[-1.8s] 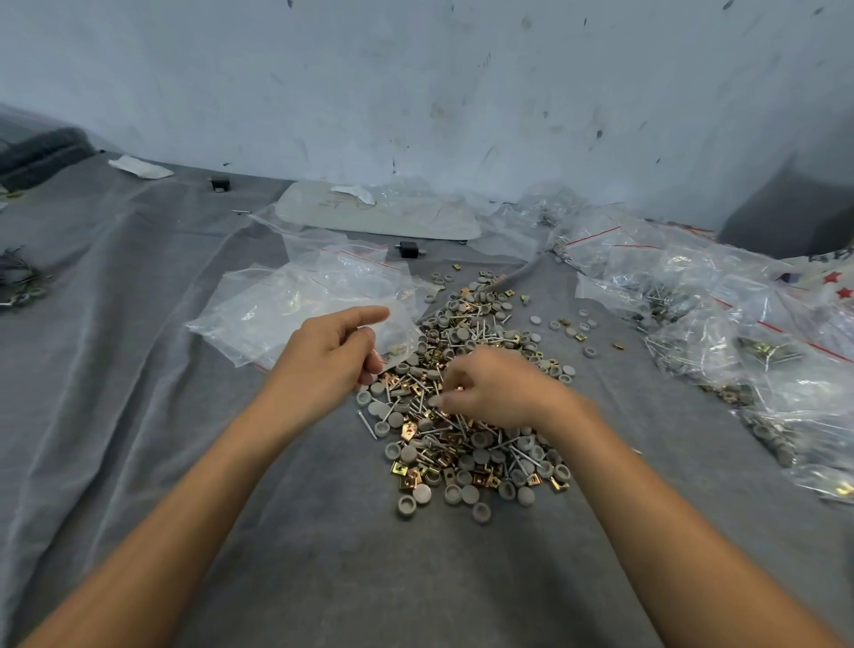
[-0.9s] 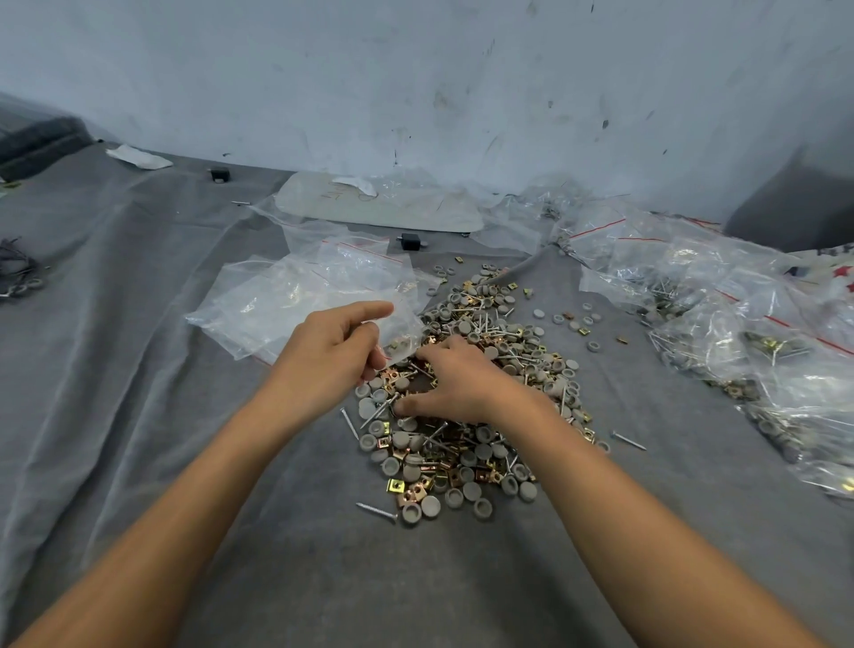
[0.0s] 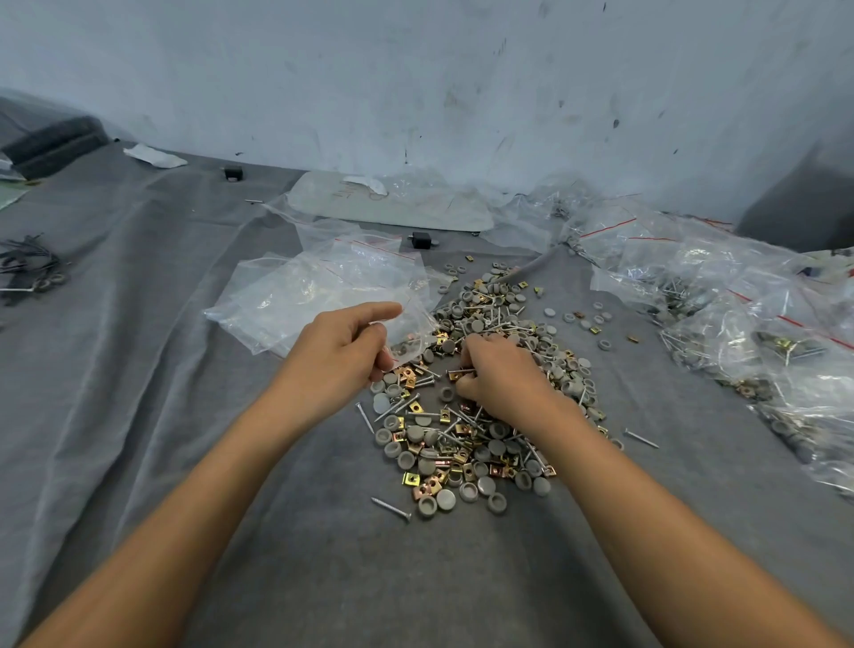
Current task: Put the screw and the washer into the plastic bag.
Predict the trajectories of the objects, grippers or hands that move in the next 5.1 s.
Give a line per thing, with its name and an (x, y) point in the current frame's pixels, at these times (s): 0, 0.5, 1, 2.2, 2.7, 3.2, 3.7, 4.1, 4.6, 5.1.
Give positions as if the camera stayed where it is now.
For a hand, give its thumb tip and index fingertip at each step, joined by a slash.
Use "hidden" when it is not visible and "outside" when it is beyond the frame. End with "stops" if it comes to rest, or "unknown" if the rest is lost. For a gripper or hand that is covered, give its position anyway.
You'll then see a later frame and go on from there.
small brass square washers: hidden hidden hidden hidden hidden hidden (485, 341) (438, 317) hidden hidden
right hand: (456, 381)/(466, 364) (474, 378)/(467, 361) (501, 357)/(485, 337) (430, 309)/(408, 291) (464, 301)/(444, 285) (473, 378)/(477, 374) (494, 326)/(473, 334) (438, 302)/(434, 303) (423, 334)/(418, 319) (432, 320)/(413, 313)

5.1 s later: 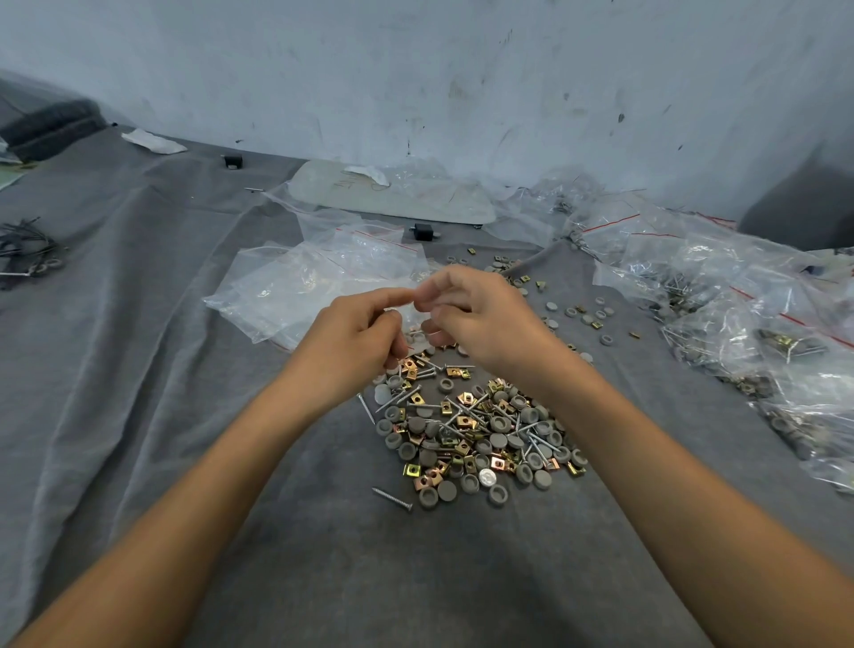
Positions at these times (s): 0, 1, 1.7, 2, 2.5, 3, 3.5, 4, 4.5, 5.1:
clear zip bag with hardware: (414, 327) (421, 326) (418, 325) (420, 326) (419, 326) (418, 325) (416, 319) (416, 322) (333, 307) (286, 274)
left hand: (393, 314)/(424, 290) (393, 315)/(419, 291) (391, 313)/(417, 287) (393, 315)/(419, 289) (391, 314)/(417, 289) (391, 312)/(417, 287) (387, 307)/(408, 280) (387, 310)/(415, 283) (322, 261)/(346, 240) (253, 222)/(292, 192)
right hand: (435, 311)/(417, 304) (446, 370)/(448, 361) (474, 341)/(476, 342) (456, 362)/(451, 352) (471, 327)/(468, 344) (433, 277)/(428, 283) (461, 373)/(465, 371) (449, 308)/(459, 312) (483, 383)/(473, 382) (504, 411)/(497, 402)

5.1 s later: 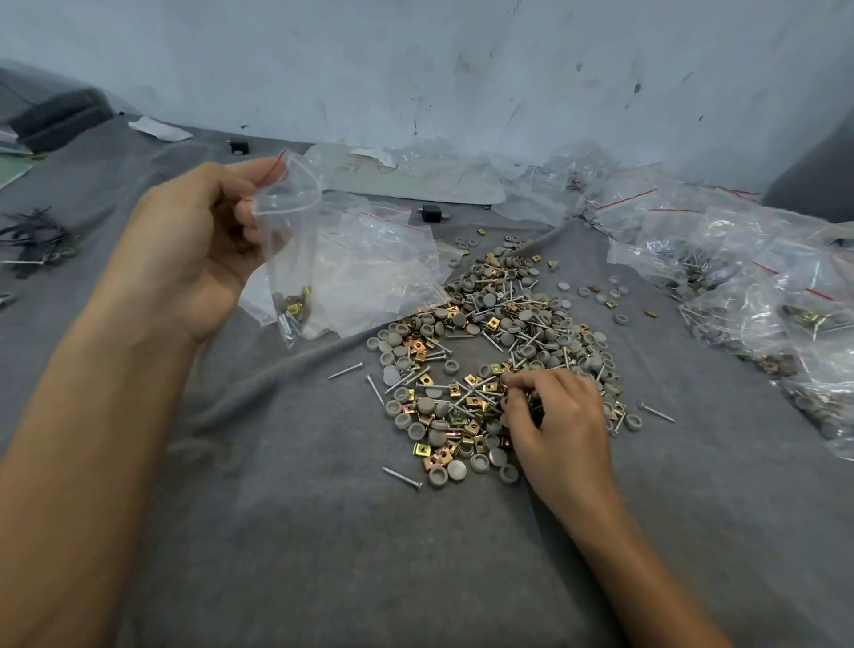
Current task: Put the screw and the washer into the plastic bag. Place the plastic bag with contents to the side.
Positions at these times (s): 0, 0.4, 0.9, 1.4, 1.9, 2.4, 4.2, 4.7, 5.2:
clear zip bag with hardware: (290, 254) (280, 293) (292, 336) (313, 329) (402, 402) (443, 370) hidden hidden (852, 352)
left hand: (254, 200)/(293, 169) (240, 241)/(243, 236) (241, 292)/(250, 264) (284, 274)/(314, 249) (376, 331)/(422, 303) (404, 311)/(405, 312) unknown
right hand: (514, 391)/(507, 383) (521, 388)/(513, 379) (518, 392)/(512, 384) (516, 393)/(512, 385) (410, 364)/(405, 326) (469, 322)/(472, 310) unknown

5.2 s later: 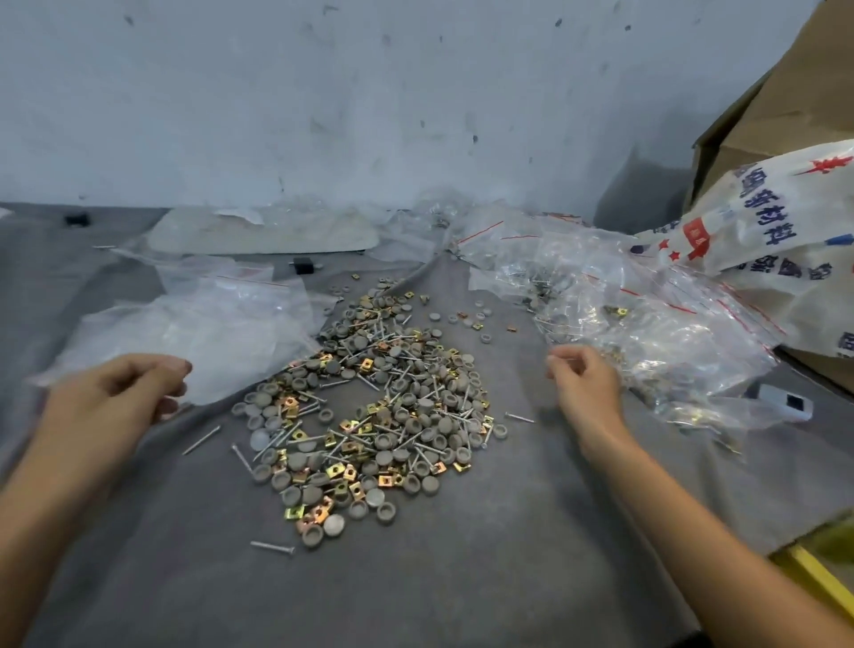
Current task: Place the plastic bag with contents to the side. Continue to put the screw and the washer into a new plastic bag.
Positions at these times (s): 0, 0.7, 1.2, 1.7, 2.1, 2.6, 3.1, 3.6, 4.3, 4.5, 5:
clear zip bag with red stripe: hidden (253, 338) (240, 338) (233, 355) (251, 457) (245, 417) (225, 426) (254, 435) (271, 444) (275, 443) (291, 439)

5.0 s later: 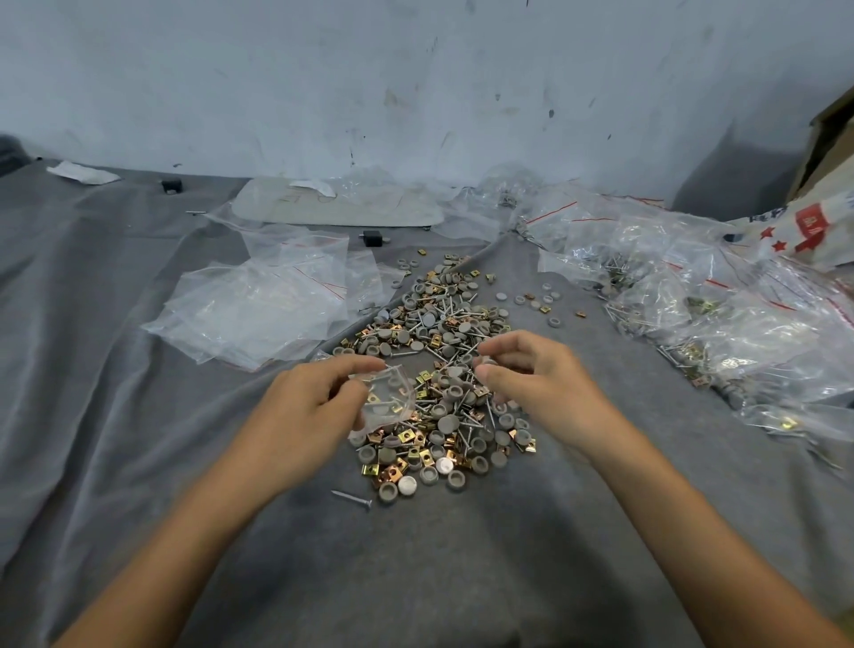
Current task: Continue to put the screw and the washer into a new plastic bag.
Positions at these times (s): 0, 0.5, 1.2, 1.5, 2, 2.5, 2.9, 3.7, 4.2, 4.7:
clear zip bag with red stripe: (378, 399) (367, 408) (372, 394) (371, 394) (373, 395) (365, 405) (364, 403) (370, 394) (370, 397) (299, 395)
round gray cap washer: (483, 363) (379, 399) hidden hidden hidden hidden hidden hidden hidden hidden
left hand: (360, 377)/(392, 362) (352, 379)/(395, 354) (348, 372)/(383, 354) (349, 372)/(384, 350) (354, 375)/(386, 355) (352, 380)/(397, 348) (353, 376)/(396, 347) (347, 372)/(382, 350) (350, 374)/(385, 352) (281, 346)/(312, 342)
right hand: (475, 370)/(475, 353) (397, 385)/(374, 375) (439, 404)/(433, 377) (449, 394)/(444, 384) (456, 372)/(461, 368) (381, 375)/(376, 368) (383, 380)/(374, 362) (451, 406)/(448, 408) (405, 354)/(407, 358) (435, 360)/(430, 370)

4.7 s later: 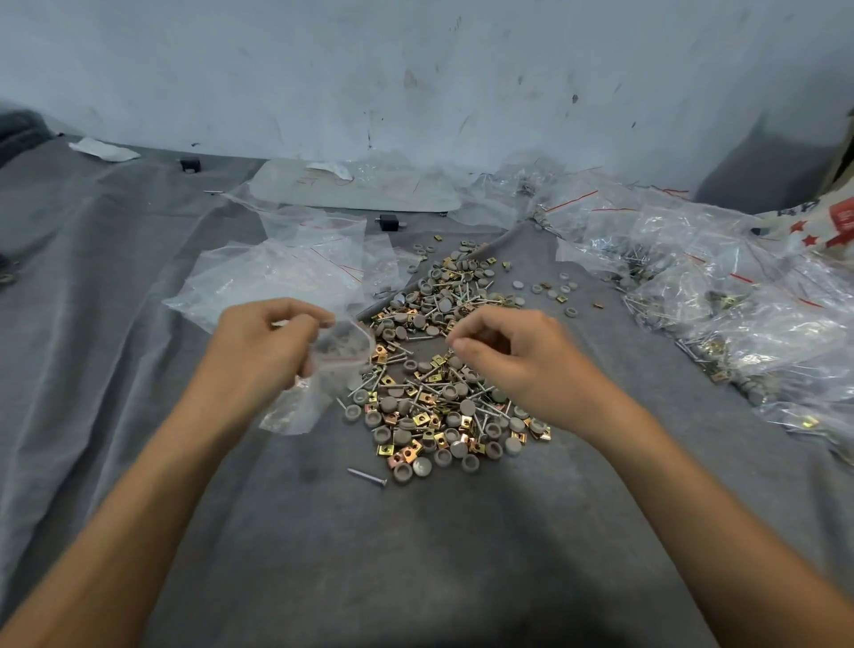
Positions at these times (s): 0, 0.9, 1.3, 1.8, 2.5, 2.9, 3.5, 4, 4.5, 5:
clear zip bag with red stripe: (318, 374) (268, 333) (298, 340) (317, 353) (332, 357) (367, 365) (379, 374) (377, 371) (375, 367) (360, 361)
small bunch of silver screws: hidden hidden hidden hidden hidden (462, 313) (405, 329) (405, 321) (403, 315) hidden
left hand: (302, 325)/(332, 322) (241, 276)/(268, 267) (268, 290)/(299, 280) (301, 306)/(334, 297) (317, 315)/(350, 310) (350, 334)/(380, 328) (367, 341)/(389, 335) (364, 337)/(388, 331) (363, 334)/(385, 333) (344, 329)/(372, 321)
right hand: (454, 344)/(450, 353) (427, 376)/(422, 375) (393, 354)/(390, 348) (398, 371)/(422, 365) (428, 349)/(439, 346) (453, 324)/(454, 331) (396, 339)/(390, 340) (401, 333)/(379, 328) (391, 320)/(375, 321) (429, 349)/(428, 349)

